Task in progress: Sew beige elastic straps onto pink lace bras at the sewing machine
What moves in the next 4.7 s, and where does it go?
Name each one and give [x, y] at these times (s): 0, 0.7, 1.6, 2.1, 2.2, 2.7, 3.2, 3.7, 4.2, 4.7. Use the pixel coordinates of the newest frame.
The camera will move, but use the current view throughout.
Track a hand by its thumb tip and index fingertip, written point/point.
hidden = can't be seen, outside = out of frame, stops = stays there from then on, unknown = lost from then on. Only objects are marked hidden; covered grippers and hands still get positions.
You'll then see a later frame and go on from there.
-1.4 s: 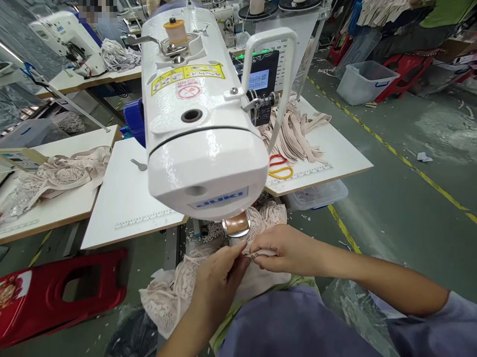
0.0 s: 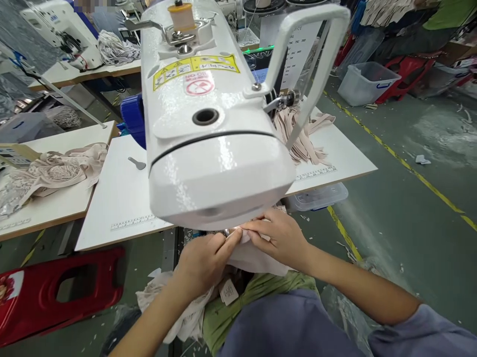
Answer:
pink lace bra: [257, 258] [269, 246] [271, 246] [264, 245] [263, 249] [222, 297] [242, 274] [249, 278] [252, 276] [256, 273]
left hand: [222, 244]/[239, 233] [234, 239]/[239, 223] [236, 244]/[239, 226] [227, 242]/[226, 238] [237, 249]/[237, 243] [198, 269]/[200, 285] [216, 254]/[224, 259] [225, 260]/[233, 265] [229, 258]/[237, 267] [231, 253]/[236, 267]
right hand: [251, 229]/[240, 228] [251, 215]/[237, 208] [254, 215]/[247, 202] [259, 221]/[259, 221] [261, 233]/[268, 241] [210, 260]/[209, 262] [230, 268]/[229, 269] [232, 261]/[230, 255] [235, 258]/[232, 254] [240, 262]/[233, 266]

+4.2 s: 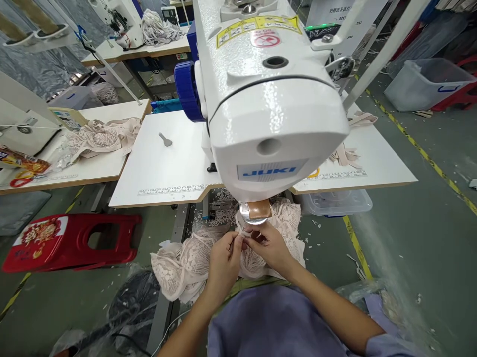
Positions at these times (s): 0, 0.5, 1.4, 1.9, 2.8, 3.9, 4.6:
pink lace bra: [259, 256] [264, 254] [275, 252] [261, 255] [256, 255] [270, 247] [286, 244]
red and yellow scissors: [313, 173] [313, 173] [302, 175] [289, 257] [267, 250] [314, 161] [318, 161]
left hand: [241, 235]/[246, 245] [243, 230]/[245, 245] [249, 229]/[247, 242] [245, 230]/[247, 237] [245, 229]/[244, 241] [231, 226]/[237, 226] [263, 221]/[264, 228]
right hand: [245, 237]/[243, 233] [249, 241]/[242, 244] [305, 178]/[300, 170] [295, 262]/[285, 245] [270, 262]/[261, 239] [305, 174]/[300, 170] [274, 202]/[280, 208]

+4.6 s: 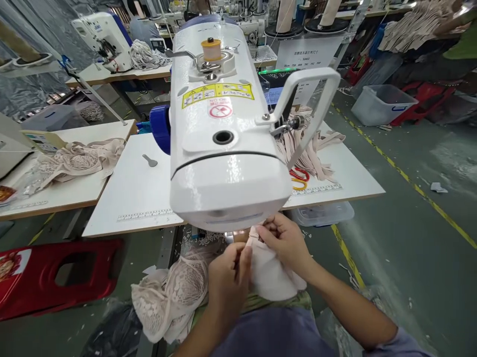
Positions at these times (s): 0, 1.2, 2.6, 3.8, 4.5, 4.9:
pink lace bra: [270, 270] [267, 250] [259, 248] [266, 281] [261, 300] [299, 270]
left hand: [247, 247]/[249, 253] [237, 244]/[236, 232] [235, 247]/[240, 239] [249, 282]/[254, 281] [260, 302]/[264, 305] [257, 268]/[249, 243]
right hand: [256, 226]/[262, 231] [243, 205]/[244, 208] [254, 211]/[250, 212] [264, 319]/[263, 321] unknown

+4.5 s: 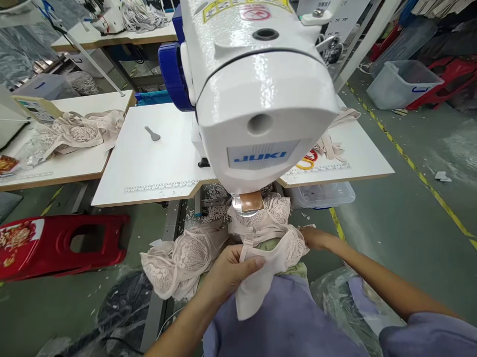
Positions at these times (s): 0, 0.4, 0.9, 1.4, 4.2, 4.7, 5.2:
pink lace bra: [268, 260] [302, 240] [304, 262] [266, 252] [265, 243] [268, 239] [273, 230]
beige elastic strap: hidden hidden [281, 126] [294, 222] hidden hidden hidden
left hand: [268, 259]/[270, 265] [263, 235]/[254, 215] [296, 251]/[275, 262] [259, 231]/[250, 245] [244, 210]/[250, 199] [246, 212]/[251, 200] [250, 212]/[251, 206]

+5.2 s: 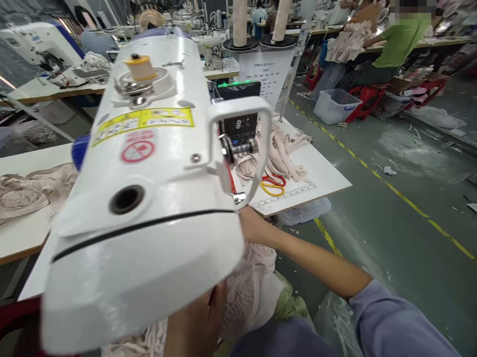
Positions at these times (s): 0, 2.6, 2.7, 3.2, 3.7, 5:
pink lace bra: [252, 293] [250, 268] [248, 273] [243, 272] [246, 274] [243, 304]
left hand: [222, 277]/[225, 263] [233, 280]/[224, 256] [217, 278]/[200, 257] [219, 267]/[200, 252] [219, 267]/[201, 253] [22, 318]/[26, 328]

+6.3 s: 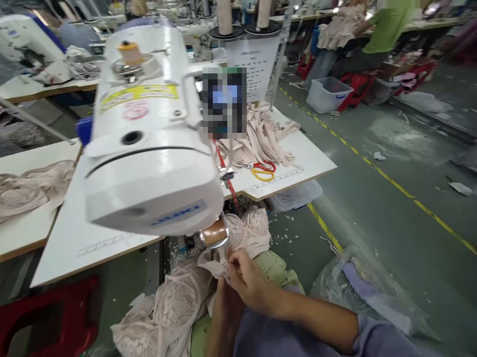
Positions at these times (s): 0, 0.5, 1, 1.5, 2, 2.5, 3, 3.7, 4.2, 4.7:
pink lace bra: [218, 268] [222, 271] [224, 264] [222, 267] [220, 267] [218, 264] [224, 262] [228, 265] [240, 272] [217, 251]
beige elastic strap: hidden hidden [227, 304] [229, 262] [234, 267] [234, 263] [240, 259] [245, 256] [229, 269] [223, 233]
right hand: [227, 269]/[227, 269] [231, 309]/[228, 294] [280, 222]/[275, 225] [232, 261]/[227, 263] [239, 268]/[238, 273] [239, 267]/[237, 271] [245, 263]/[244, 261] [239, 264]/[241, 264] [235, 260]/[229, 263] [225, 232]/[230, 235]

